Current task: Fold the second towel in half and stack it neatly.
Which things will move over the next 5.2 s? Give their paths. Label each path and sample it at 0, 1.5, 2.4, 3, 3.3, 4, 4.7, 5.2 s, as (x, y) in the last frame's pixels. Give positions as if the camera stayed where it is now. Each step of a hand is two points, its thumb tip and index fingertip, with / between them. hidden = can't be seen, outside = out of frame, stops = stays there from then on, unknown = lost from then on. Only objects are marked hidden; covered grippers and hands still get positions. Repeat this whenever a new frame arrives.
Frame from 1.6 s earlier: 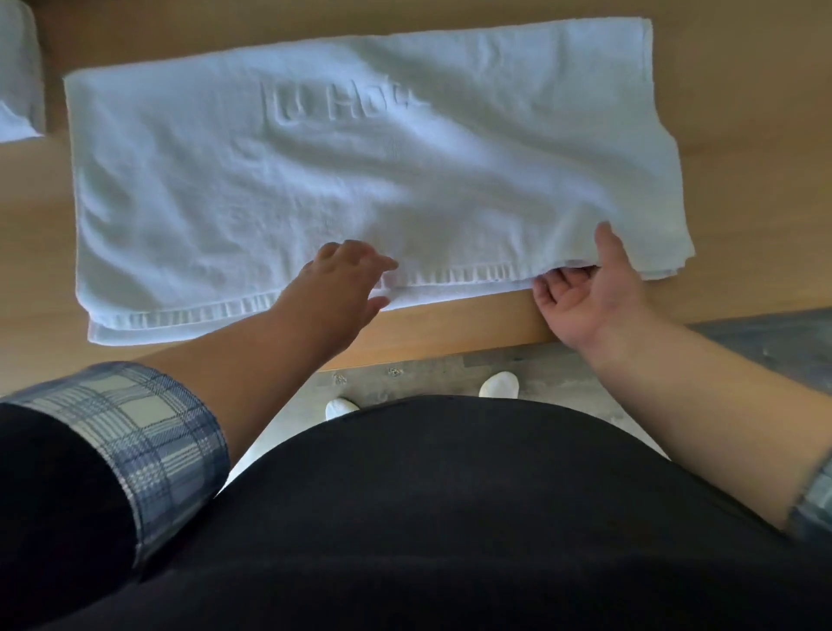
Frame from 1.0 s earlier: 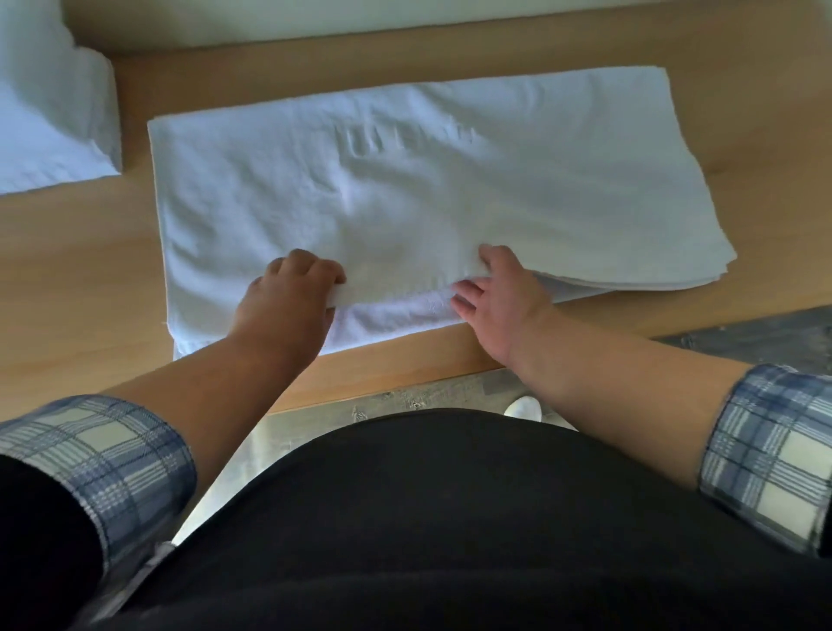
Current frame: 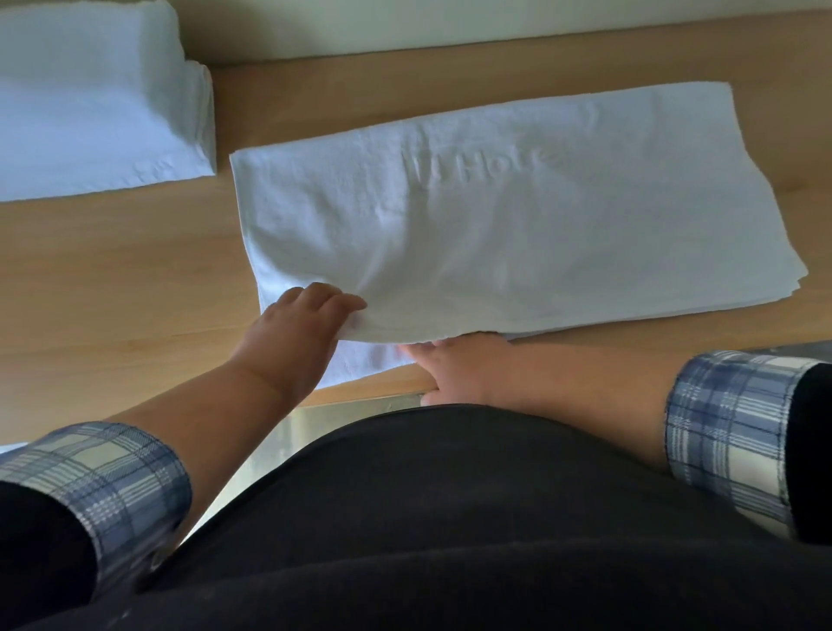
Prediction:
white towel with U Hotel logo: (507, 221) (488, 235) (495, 231) stops
left hand: (317, 338)/(354, 305) (406, 218)/(412, 185) (290, 181)/(258, 148) (334, 243)/(315, 209) (368, 307)/(352, 266) (634, 239)/(608, 183) (625, 236)/(600, 199) (630, 231)/(602, 192)
right hand: (423, 398)/(398, 358) (437, 268)/(436, 228) (433, 271)/(438, 231) (428, 269)/(433, 227) (435, 268)/(439, 219) (606, 190)/(578, 159) (520, 171)/(511, 126) (620, 136)/(616, 103)

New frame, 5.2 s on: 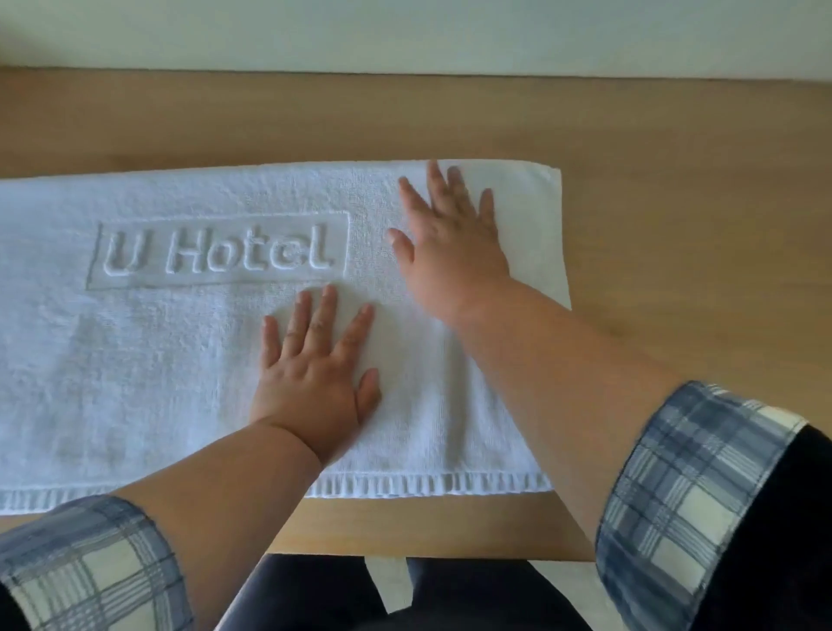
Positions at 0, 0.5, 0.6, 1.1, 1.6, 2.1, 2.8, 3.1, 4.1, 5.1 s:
white towel with U Hotel logo: (227, 325) (227, 325) (227, 325) (251, 312) (250, 317) (224, 335) (256, 333) (247, 336) (194, 358) (44, 338)
left hand: (370, 365)/(360, 301) (561, 458)/(571, 383) (572, 482)/(594, 415) (577, 419)/(559, 399) (519, 348)/(504, 319) (531, 418)/(510, 385) (560, 460)/(546, 396) (622, 436)/(558, 384) (318, 423)/(342, 432) outside
right hand: (398, 229)/(412, 179) (497, 271)/(486, 225) (501, 314)/(484, 270) (576, 314)/(574, 342) (560, 374)/(568, 365) (573, 280)/(522, 365) (566, 269)/(561, 278) (528, 296)/(525, 296) (320, 121)/(309, 128) outside

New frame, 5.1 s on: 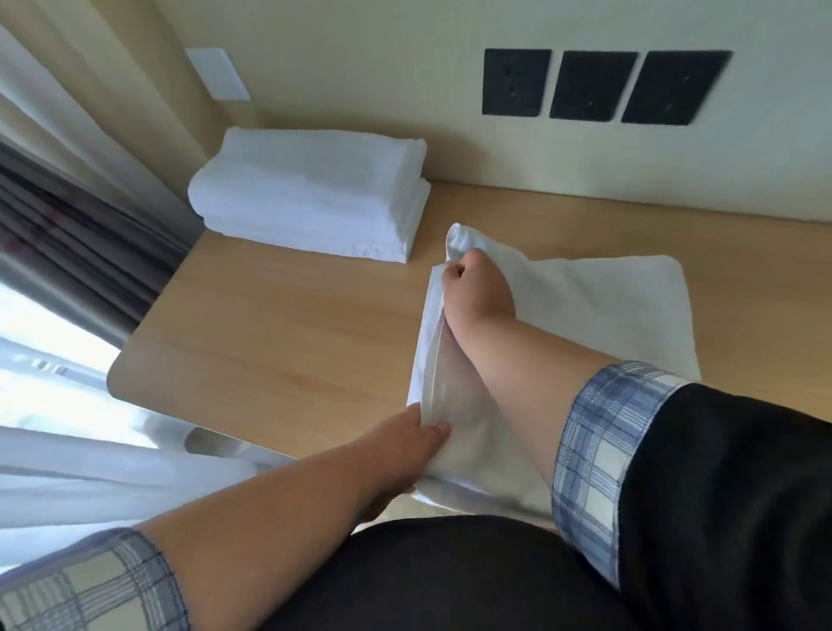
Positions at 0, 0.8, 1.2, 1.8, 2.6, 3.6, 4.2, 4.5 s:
white towel with U Hotel logo: (553, 371) (556, 377) (585, 366) (602, 363) stops
left hand: (450, 422)/(454, 417) (552, 407)/(513, 363) (563, 380)/(579, 310) (646, 357)/(622, 316) (548, 365)/(521, 325) (534, 315)/(518, 278) (668, 301)/(671, 267) (674, 266)/(663, 226)
right hand: (454, 261)/(459, 281) (608, 359)/(602, 325) (681, 405)/(646, 375) (659, 421)/(648, 370) (658, 425)/(643, 378) stops

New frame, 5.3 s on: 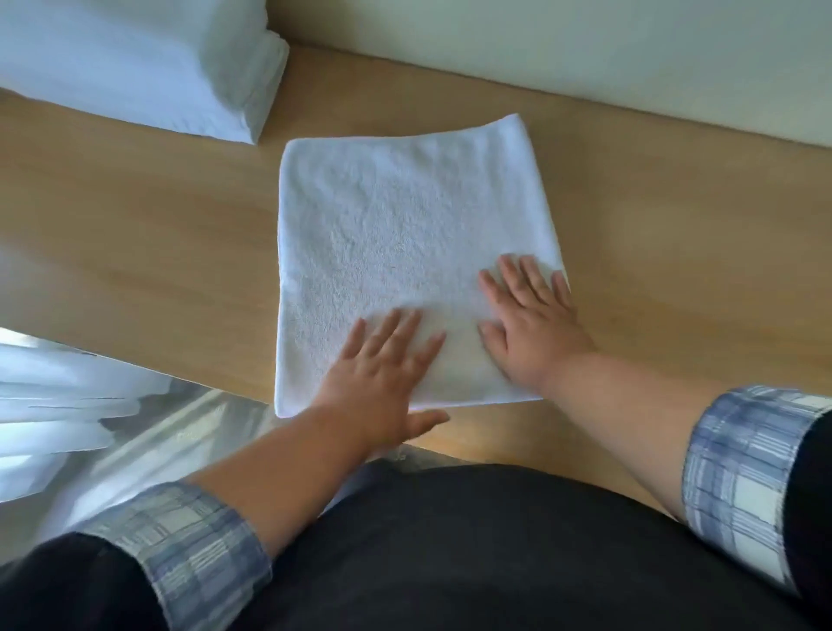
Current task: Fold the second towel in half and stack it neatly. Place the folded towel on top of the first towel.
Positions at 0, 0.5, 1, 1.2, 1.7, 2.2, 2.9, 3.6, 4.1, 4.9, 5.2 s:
white towel with U Hotel logo: (416, 267) (416, 267) (416, 267) (466, 255) (414, 298) (420, 272) (457, 233) (453, 223) (453, 223) (452, 233) (453, 237)
left hand: (442, 405)/(437, 325) (442, 380)/(458, 303) (344, 351)/(386, 306) (326, 344)/(381, 293) (260, 349)/(283, 314) (268, 240)/(267, 213) (363, 144)/(340, 128) (483, 227)/(485, 169) (428, 198)/(431, 153) (339, 204)/(335, 192) (342, 199)/(351, 194)
right hand: (485, 322)/(485, 273) (522, 349)/(560, 292) (552, 384)/(545, 326) (593, 389)/(568, 340) (545, 453)/(543, 409) (603, 348)/(599, 327) (594, 205)/(591, 230) (486, 217)/(511, 180) (485, 217)/(510, 179) (553, 255)/(570, 240) (575, 249)/(571, 239)

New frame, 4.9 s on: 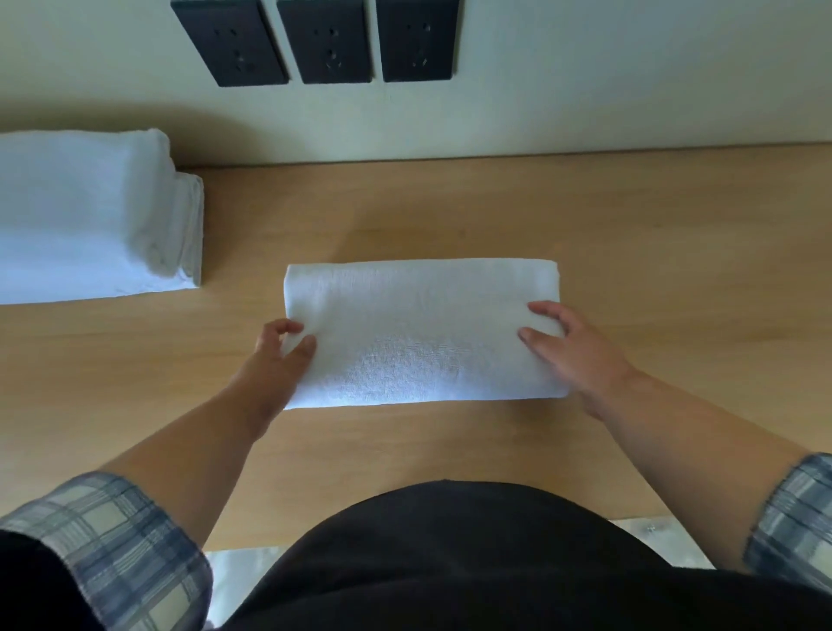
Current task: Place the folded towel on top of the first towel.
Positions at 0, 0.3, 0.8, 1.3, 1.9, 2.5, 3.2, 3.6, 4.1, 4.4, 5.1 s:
white towel with U Hotel logo: (424, 332) (425, 333) (363, 392) (161, 412) outside outside outside outside outside outside hidden
left hand: (310, 334)/(303, 325) (310, 326)/(317, 317) (232, 382)/(239, 353) outside outside outside outside outside outside outside unknown
right hand: (517, 327)/(526, 307) (534, 316)/(527, 304) (491, 361)/(485, 325) (344, 325)/(339, 270) (28, 95)/outside (64, 136)/(43, 102) outside/(6, 95) outside/(38, 101) (32, 185)/(126, 156) (84, 502)/(279, 389) unknown

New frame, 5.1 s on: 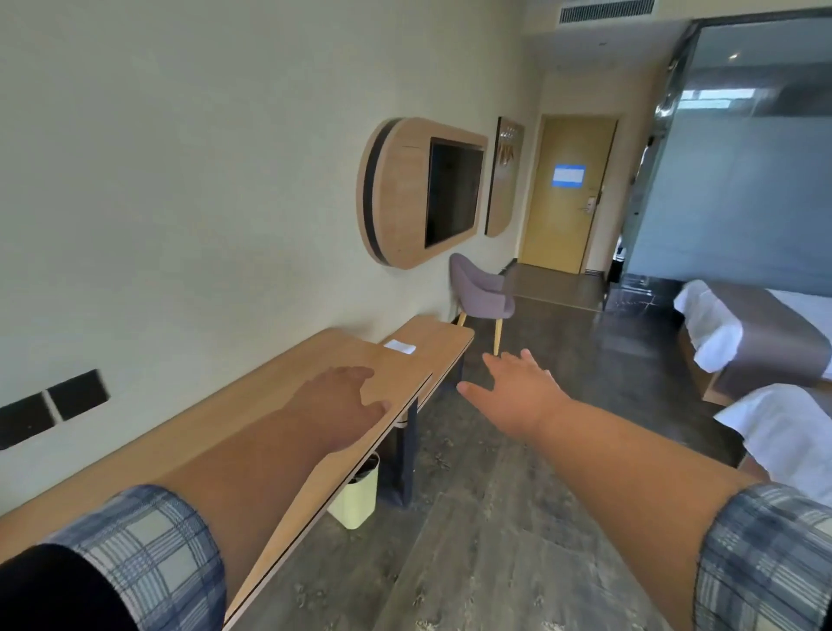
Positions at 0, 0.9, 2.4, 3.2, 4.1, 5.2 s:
small white hand towel: (399, 346) (399, 346) (399, 346) (387, 353) (404, 289) (345, 355)
left hand: (388, 398)/(372, 366) (445, 331)/(431, 320) (418, 357)/(411, 353) (379, 370)/(378, 366) (402, 301)/(393, 296) (334, 384)/(322, 371)
right hand: (460, 379)/(483, 353) (483, 323)/(497, 314) (417, 339)/(410, 334) (404, 352)/(398, 355) (406, 282)/(403, 284) (352, 341)/(340, 342)

